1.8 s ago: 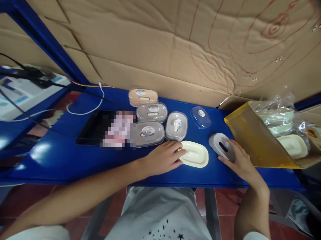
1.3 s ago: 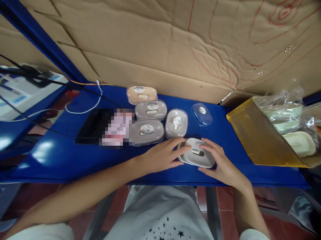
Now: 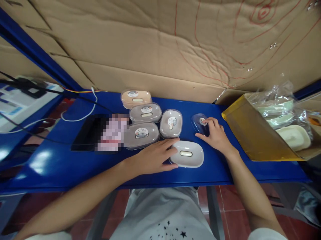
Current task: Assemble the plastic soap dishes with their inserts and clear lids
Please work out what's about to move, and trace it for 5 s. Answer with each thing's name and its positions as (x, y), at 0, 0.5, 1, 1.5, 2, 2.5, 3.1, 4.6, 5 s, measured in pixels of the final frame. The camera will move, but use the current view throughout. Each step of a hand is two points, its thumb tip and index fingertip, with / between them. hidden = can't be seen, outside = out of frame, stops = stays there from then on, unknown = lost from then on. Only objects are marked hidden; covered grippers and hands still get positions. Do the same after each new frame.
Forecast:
gray slotted soap dish insert: (187, 154) (187, 155) (187, 157) (187, 154) (202, 133) (207, 115) (179, 106) stops
clear lid with sticker: (202, 124) (188, 151) (187, 154) (187, 151) (202, 130) (207, 112) (180, 104) stops
gray slotted soap dish insert: (171, 125) (171, 125) (171, 125) (171, 125) (171, 125) (171, 125) (171, 125) (187, 136) (187, 133)
cream soap dish base: hidden hidden hidden hidden hidden hidden hidden (187, 154) (183, 140)
gray slotted soap dish insert: (141, 136) (141, 136) (141, 136) (141, 136) (141, 136) (141, 136) (141, 136) (155, 148) (158, 145)
clear lid with sticker: (141, 133) (141, 133) (141, 133) (141, 133) (141, 133) (141, 133) (141, 133) (161, 133) (165, 129)
left hand: (176, 165)/(177, 154) (179, 166)/(182, 141) (176, 168)/(184, 142) (178, 164)/(184, 140) (177, 159)/(184, 147) (177, 154)/(178, 150) (177, 154)/(177, 150) (166, 139)/(171, 132) (167, 149)/(161, 144)
right hand: (197, 133)/(202, 123) (200, 169)/(191, 150) (196, 168)/(185, 158) (193, 165)/(181, 155) (204, 140)/(199, 129) (205, 123)/(207, 112) (190, 122)/(183, 110) (180, 141)/(184, 135) (184, 142)/(182, 135)

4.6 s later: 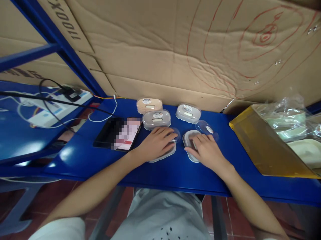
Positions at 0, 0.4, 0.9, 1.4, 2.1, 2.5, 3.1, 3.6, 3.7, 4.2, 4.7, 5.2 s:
gray slotted soap dish insert: (188, 114) (188, 114) (188, 114) (188, 114) (188, 114) (188, 114) (189, 117) (190, 116) (191, 116) (191, 116) (203, 112) (207, 117)
clear lid with sticker: (188, 111) (188, 111) (188, 111) (188, 112) (203, 110) (207, 113) (213, 117) (213, 117) (213, 117) (213, 117) hidden hidden
gray slotted soap dish insert: (193, 142) (193, 139) (204, 122) (217, 126) (236, 132) stops
cream soap dish base: (192, 155) (187, 142) (197, 146) stops
gray slotted soap dish insert: (162, 151) (166, 148) (165, 146) (170, 146) (189, 144) (203, 130) (208, 146) stops
gray slotted soap dish insert: (156, 120) (156, 120) (156, 120) (156, 120) (156, 120) (156, 120) (161, 119) (164, 121) (163, 121) (165, 123) (163, 121) (160, 121)
clear lid with sticker: (157, 117) (157, 117) (157, 117) (157, 117) (157, 117) (157, 117) (160, 116) (162, 111) (163, 113) (163, 118) (160, 118) (158, 118)
left hand: (173, 143)/(177, 137) (173, 152)/(168, 148) (169, 156)/(176, 153) (167, 155)/(180, 154) (183, 158)/(191, 158) (191, 146)/(200, 145) (162, 123)/(161, 113) (161, 116)/(160, 108) (163, 117)/(162, 110) (165, 123)/(165, 123) (166, 129)/(167, 126) (159, 129)/(163, 125)
right hand: (186, 147)/(189, 140) (190, 147)/(188, 141) (203, 129)/(201, 124) (196, 124)/(198, 114) (205, 111)/(207, 110) unknown

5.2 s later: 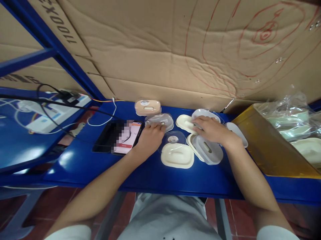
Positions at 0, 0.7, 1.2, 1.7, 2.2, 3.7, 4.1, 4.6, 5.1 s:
cream soap dish base: (188, 124) (194, 122) stops
gray slotted soap dish insert: (206, 117) (206, 117) (206, 117) (212, 120) (210, 119) (215, 121) stops
gray slotted soap dish insert: (160, 123) (175, 116) (179, 115) (186, 115) stops
clear lid with sticker: (158, 121) (167, 114) (169, 115) (176, 115) stops
peach slotted soap dish insert: (148, 108) (148, 108) (148, 108) (150, 108) (156, 110) (160, 112) (169, 109) (184, 114) (184, 114)
clear lid with sticker: (147, 104) (147, 104) (147, 104) (149, 104) (154, 108) (159, 108) (167, 106) (185, 106) (185, 106)
left hand: (160, 131)/(164, 126) (165, 123)/(169, 115) (158, 122)/(168, 116) (146, 113)/(148, 100) (159, 118)/(152, 105) (161, 120)/(164, 115) (165, 114)/(167, 113) (177, 121)/(179, 120) (178, 120)/(179, 121)
right hand: (194, 128)/(191, 124) (179, 136)/(175, 136) (197, 126)/(192, 125) (209, 122)/(203, 118) (202, 126)/(197, 122) (193, 134)/(189, 129) (191, 132)/(186, 127) (186, 116)/(188, 123) (185, 117)/(188, 124)

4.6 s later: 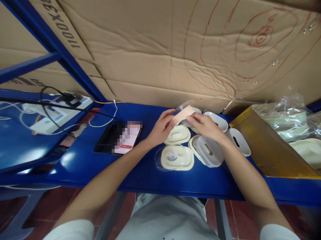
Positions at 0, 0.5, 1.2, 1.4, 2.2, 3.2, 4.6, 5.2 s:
gray slotted soap dish insert: (209, 151) (209, 151) (209, 151) (209, 151) (209, 151) (206, 137) (200, 133) (182, 151)
clear lid with sticker: (170, 158) (170, 158) (170, 158) (170, 158) (170, 158) (177, 131) (163, 129) (163, 129)
peach slotted soap dish insert: (183, 115) (184, 115) (177, 113) (176, 110) (149, 117) stops
clear lid with sticker: (184, 107) (184, 108) (141, 112) stops
cream soap dish base: hidden (183, 124) (186, 120) (192, 117) (172, 117) (169, 116) stops
left hand: (176, 122)/(178, 121) (177, 121)/(179, 122) (171, 114)/(174, 117) (170, 114)/(173, 116) (171, 123)/(174, 117) (174, 141)/(177, 131) (174, 172)/(180, 152) (172, 172)/(182, 143)
right hand: (185, 117)/(188, 124) (184, 118)/(187, 125) (189, 120)/(192, 124) (196, 116)/(196, 120) (201, 122)/(199, 124) (206, 150)/(197, 149) (203, 146)/(201, 137) (189, 163)/(185, 160)

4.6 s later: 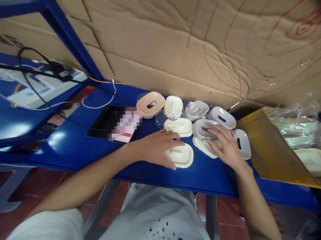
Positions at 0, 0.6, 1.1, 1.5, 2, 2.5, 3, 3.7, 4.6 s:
gray slotted soap dish insert: (207, 130) (186, 146) (176, 150) (177, 152) (180, 149) (180, 151) (181, 152) (183, 153) (184, 150)
clear lid with sticker: (167, 119) (167, 119) (167, 119) (167, 119) (167, 119) (168, 121) (169, 123) (181, 144) (184, 147)
cream soap dish base: (179, 155) (176, 155) hidden hidden hidden hidden hidden (183, 164) hidden
left hand: (174, 166)/(182, 146) (171, 165)/(186, 137) (162, 165)/(183, 143) (163, 166)/(184, 144) (166, 163)/(185, 146) (173, 142)/(180, 129) (170, 133)/(170, 117) (182, 156)/(184, 139) (179, 163)/(191, 145)
right hand: (206, 143)/(205, 134) (191, 159)/(187, 156) (187, 162)/(179, 161) (187, 164)/(178, 162) (186, 162)/(178, 159) (184, 166)/(179, 161) (196, 152)/(193, 146) (194, 157)/(194, 142) (188, 160)/(186, 142)

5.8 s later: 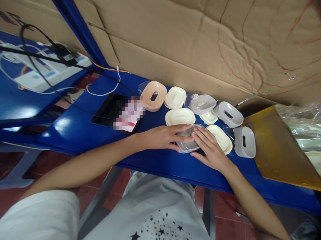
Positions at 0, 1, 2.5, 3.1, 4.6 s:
gray slotted soap dish insert: (191, 139) (192, 140) (191, 143) (189, 146) (152, 123)
clear lid with sticker: (191, 137) (192, 138) (191, 140) (190, 144) (152, 120)
left hand: (178, 151)/(194, 140) (183, 153)/(198, 138) (178, 151)/(195, 139) (178, 155)/(191, 144) (156, 133)/(147, 120)
right hand: (191, 153)/(192, 134) (191, 153)/(194, 134) (193, 156)/(193, 135) (190, 161)/(192, 134) (191, 143)/(187, 130)

